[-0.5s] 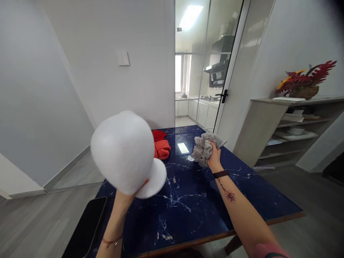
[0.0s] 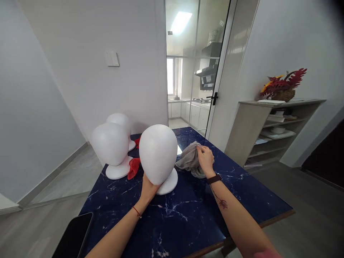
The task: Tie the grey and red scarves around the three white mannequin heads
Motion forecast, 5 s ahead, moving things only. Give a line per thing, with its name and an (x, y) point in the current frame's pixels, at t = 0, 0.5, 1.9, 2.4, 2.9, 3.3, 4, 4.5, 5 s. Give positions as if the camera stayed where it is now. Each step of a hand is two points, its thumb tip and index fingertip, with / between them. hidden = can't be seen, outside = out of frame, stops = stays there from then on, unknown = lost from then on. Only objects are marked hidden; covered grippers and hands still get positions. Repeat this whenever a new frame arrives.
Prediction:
grey scarf: (190, 159) (190, 163) (190, 194) (214, 199) (212, 205) (210, 204) (182, 205) (201, 227) (176, 206)
left hand: (163, 179)/(154, 166) (164, 179)/(152, 166) (177, 216)/(174, 217) (183, 229)/(183, 222) (183, 241)/(187, 227) (175, 222)/(179, 224) (106, 243)/(114, 206) unknown
right hand: (197, 146)/(196, 151) (194, 149)/(191, 155) (209, 214)/(196, 205) (258, 176)/(255, 174) (243, 179)/(237, 170) (197, 243)/(194, 229) (205, 193)/(199, 190) (205, 221)/(196, 214) (205, 190)/(198, 196)

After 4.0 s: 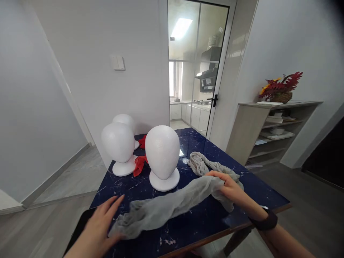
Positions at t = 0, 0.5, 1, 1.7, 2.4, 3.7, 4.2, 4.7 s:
grey scarf: (188, 196) (206, 215) (183, 196) (183, 203) (212, 205) hidden hidden (176, 116)
right hand: (209, 185)/(203, 182) (210, 208)/(202, 203) (210, 182)/(202, 188) (222, 195)/(216, 188) (185, 218)/(177, 219) unknown

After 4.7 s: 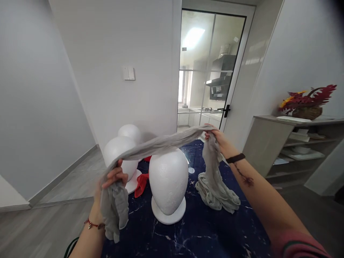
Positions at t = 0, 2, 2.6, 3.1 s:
grey scarf: (185, 138) (190, 215) (193, 242) (193, 242)
left hand: (118, 168)/(118, 156) (167, 215)/(173, 209) (168, 215)/(171, 210) (172, 217)/(170, 212)
right hand: (207, 129)/(204, 125) (192, 236)/(194, 228) outside/(169, 235) outside/(162, 234)

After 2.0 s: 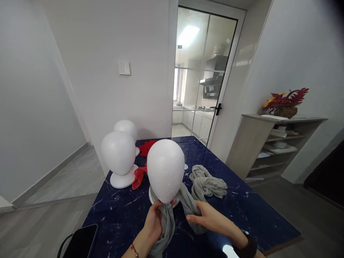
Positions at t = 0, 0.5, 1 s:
grey scarf: (185, 201) (188, 223) (189, 223)
right hand: (188, 217)/(189, 212) (168, 248)/(167, 219) (159, 253)/(160, 219)

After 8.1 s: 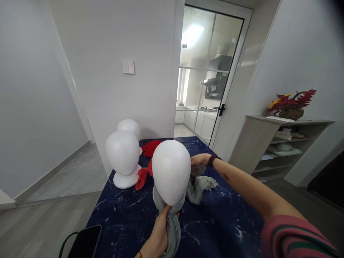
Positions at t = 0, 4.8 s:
grey scarf: (177, 208) (168, 209)
left hand: (171, 202)/(172, 201) (164, 198)/(163, 194)

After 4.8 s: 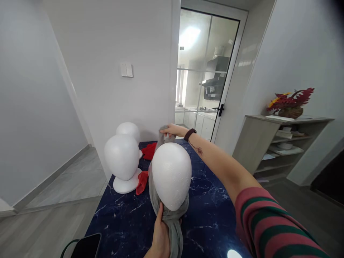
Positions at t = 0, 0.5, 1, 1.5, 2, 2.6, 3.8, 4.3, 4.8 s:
grey scarf: (169, 214) (173, 219) (175, 222) (175, 226) (168, 226) (170, 226) (169, 231) (171, 225) (177, 222)
left hand: (165, 203)/(164, 199) (167, 204)/(168, 198) (166, 205)/(175, 201) (175, 217)/(181, 222) (155, 231)/(160, 229) (165, 247)/(168, 241) (164, 255)/(163, 245) (157, 241)/(153, 237) (173, 238)/(182, 225)
right hand: (162, 132)/(166, 135) (218, 171)/(219, 179) outside (179, 244)/(174, 251) (180, 238)/(173, 245) (172, 242)/(169, 233) (173, 250)/(171, 228) (181, 240)/(178, 216) (180, 227)/(177, 219)

